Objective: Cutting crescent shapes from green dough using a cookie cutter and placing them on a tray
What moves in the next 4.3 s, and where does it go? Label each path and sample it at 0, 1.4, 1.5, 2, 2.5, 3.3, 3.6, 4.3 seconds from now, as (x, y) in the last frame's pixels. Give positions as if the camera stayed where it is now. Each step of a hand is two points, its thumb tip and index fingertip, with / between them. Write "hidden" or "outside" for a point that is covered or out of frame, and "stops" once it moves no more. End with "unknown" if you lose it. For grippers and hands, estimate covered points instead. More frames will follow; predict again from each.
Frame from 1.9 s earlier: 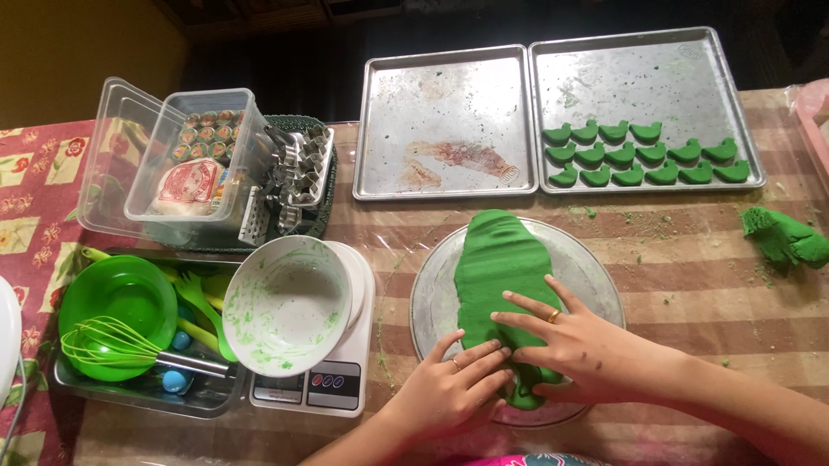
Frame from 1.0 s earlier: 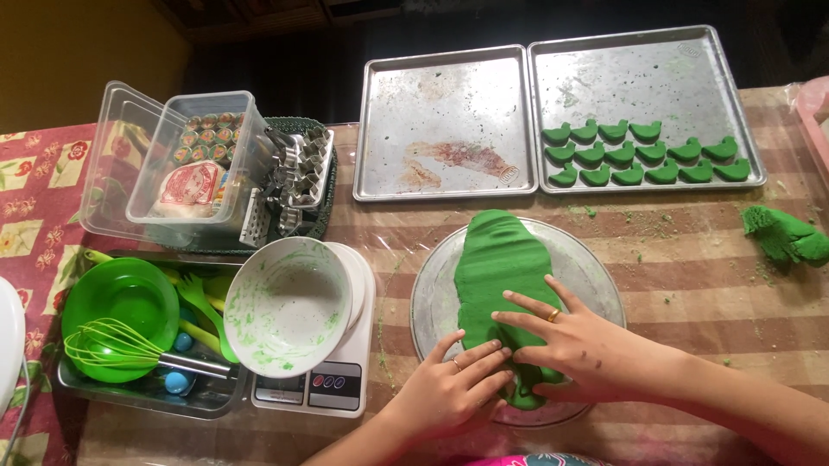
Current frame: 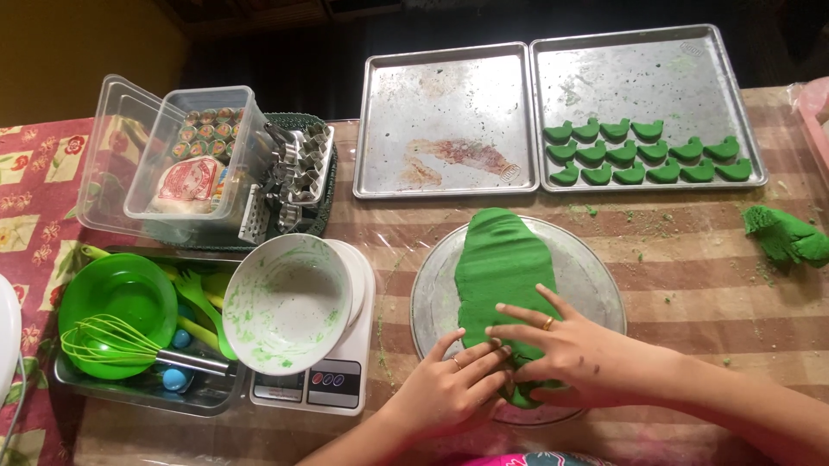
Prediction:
right hand: (537, 399)/(518, 383) (524, 392)/(530, 386) (524, 402)/(520, 389) (523, 392)/(531, 388) (525, 392)/(535, 389) (525, 394)/(535, 390) (528, 394)/(538, 389) (537, 375)/(519, 358)

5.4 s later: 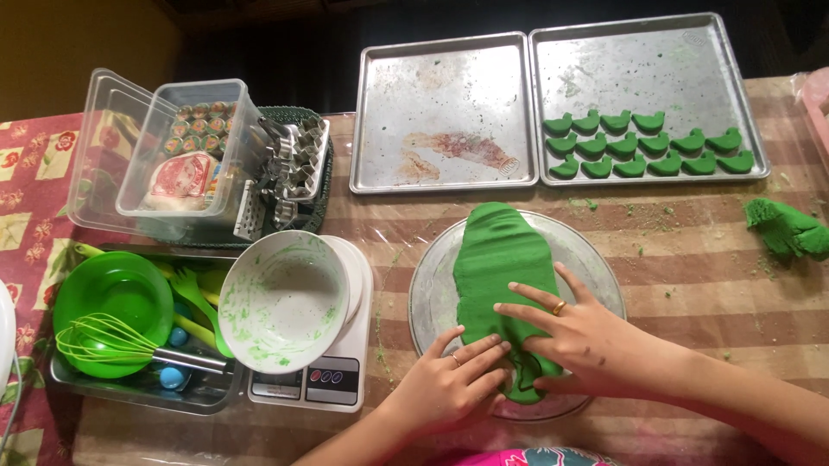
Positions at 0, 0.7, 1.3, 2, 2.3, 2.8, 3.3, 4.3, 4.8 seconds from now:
right hand: (540, 385)/(533, 348) (543, 367)/(541, 363) (537, 362)/(515, 355) (540, 373)/(520, 355) (538, 381)/(506, 358) (536, 383)/(515, 352) (532, 384)/(514, 351) (528, 386)/(511, 352) (529, 391)/(518, 364)

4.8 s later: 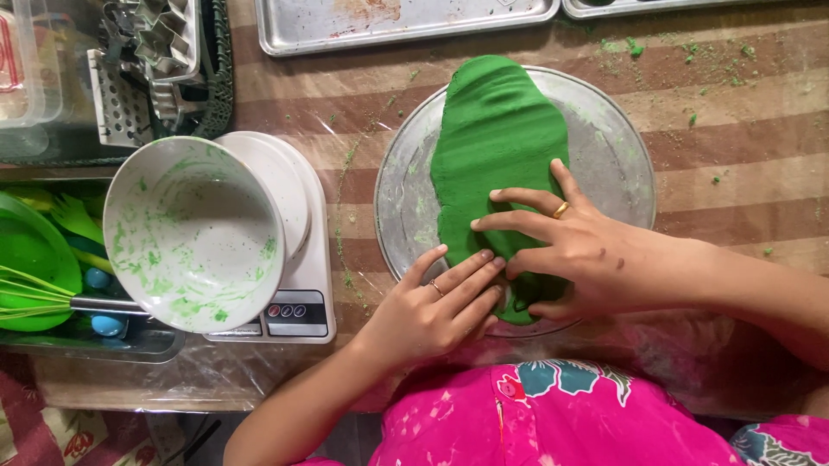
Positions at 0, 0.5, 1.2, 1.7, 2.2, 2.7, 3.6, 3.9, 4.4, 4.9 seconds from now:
left hand: (494, 310)/(498, 290) (496, 311)/(499, 290) (499, 313)/(500, 294) (502, 313)/(505, 294) (503, 314)/(504, 293) (500, 312)/(503, 291) (497, 306)/(501, 285) (495, 305)/(499, 285) (492, 304)/(500, 286) (485, 317)/(461, 237)
right hand: (533, 307)/(520, 278) (535, 301)/(514, 275) (526, 311)/(521, 277) (524, 313)/(522, 278) (541, 302)/(516, 280) (547, 292)/(508, 265) (536, 291)/(528, 270) (538, 294)/(526, 265) (542, 298)/(533, 273) (511, 299)/(498, 262)

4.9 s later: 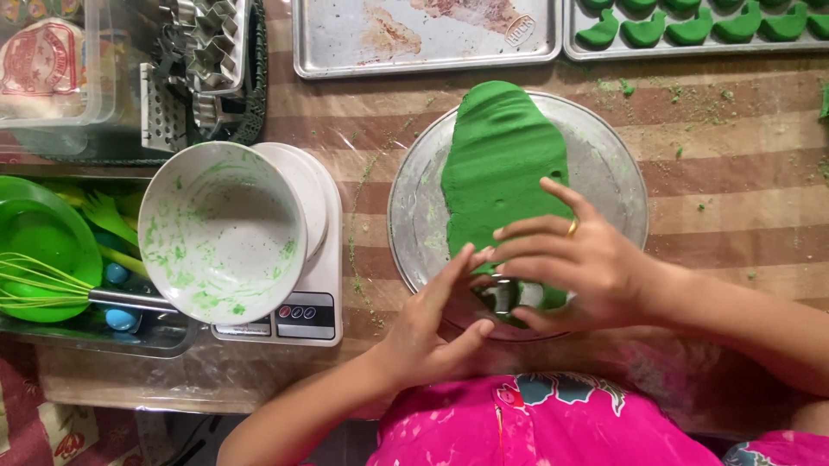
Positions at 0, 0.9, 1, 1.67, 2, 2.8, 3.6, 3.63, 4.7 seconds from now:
small metal cookie cutter: (499, 294) (503, 320) (504, 321) (500, 323) (503, 323) (508, 331) (511, 332) (511, 332) (499, 265)
small cut piece of green dough: (492, 295) hidden hidden hidden hidden (499, 320) (495, 321) (495, 320) (457, 268)
left hand: (487, 326)/(468, 249) (498, 318)/(485, 257) (499, 317)/(485, 260) (502, 314)/(494, 268) (502, 313)/(495, 267) (485, 309)/(494, 257) (489, 311)/(490, 262) (489, 310)/(490, 262) (454, 260)/(468, 242)
right hand: (512, 309)/(502, 273) (502, 307)/(481, 297) (505, 308)/(484, 299) (504, 321)/(490, 305) (511, 320)/(493, 305) (512, 337)/(488, 295) (508, 346)/(491, 299) (509, 346)/(491, 300) (498, 276)/(494, 229)

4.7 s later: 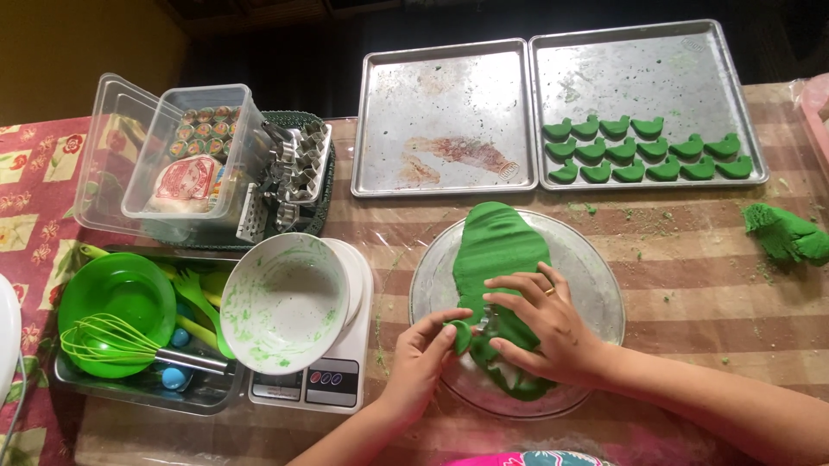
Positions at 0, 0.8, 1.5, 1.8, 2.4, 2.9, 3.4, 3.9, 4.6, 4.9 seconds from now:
small metal cookie cutter: (488, 326) (491, 335) (504, 317) (503, 301) stops
small cut piece of green dough: (459, 337) (466, 339) (466, 338) (470, 342) (491, 362) stops
left hand: (456, 329)/(468, 316) (465, 341)/(462, 314) (463, 340)/(458, 317) (472, 349)/(467, 331) (484, 372)/(482, 356) stops
right hand: (491, 342)/(486, 302) (485, 355)/(481, 321) (498, 334)/(484, 322) (495, 353)/(488, 329) (490, 367)/(488, 355) stops

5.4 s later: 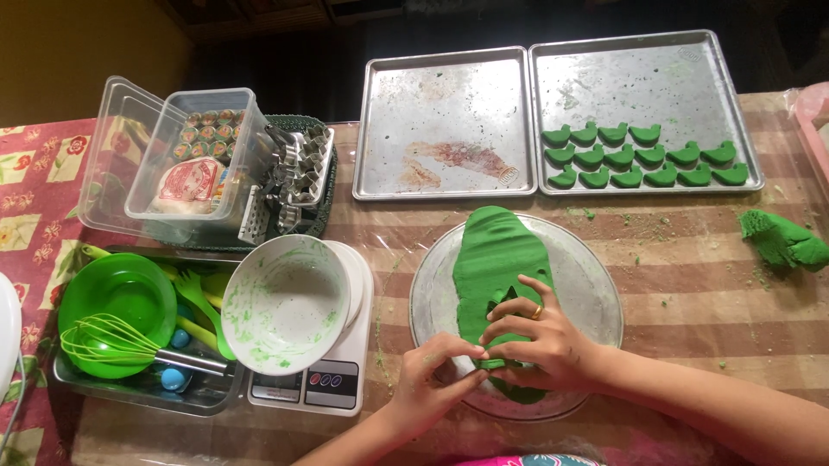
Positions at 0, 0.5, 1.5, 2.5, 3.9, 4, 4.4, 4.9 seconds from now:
small cut piece of green dough: (491, 364) (490, 364) (483, 357) (483, 353) (472, 334) (473, 334) (478, 340) (481, 347)
left hand: (486, 371)/(481, 355) (485, 371)/(481, 354) (478, 360)/(476, 350) (486, 363)/(473, 327) (471, 346)/(468, 333) (472, 348)/(468, 333) (477, 353)/(471, 337) (477, 357)/(476, 341)
right hand: (489, 367)/(487, 357) (490, 367)/(490, 357) (486, 363)/(491, 353) (489, 355)/(489, 347) (486, 346)/(483, 331) (487, 345)/(484, 330) (491, 350)/(485, 332) (494, 352)/(491, 342)

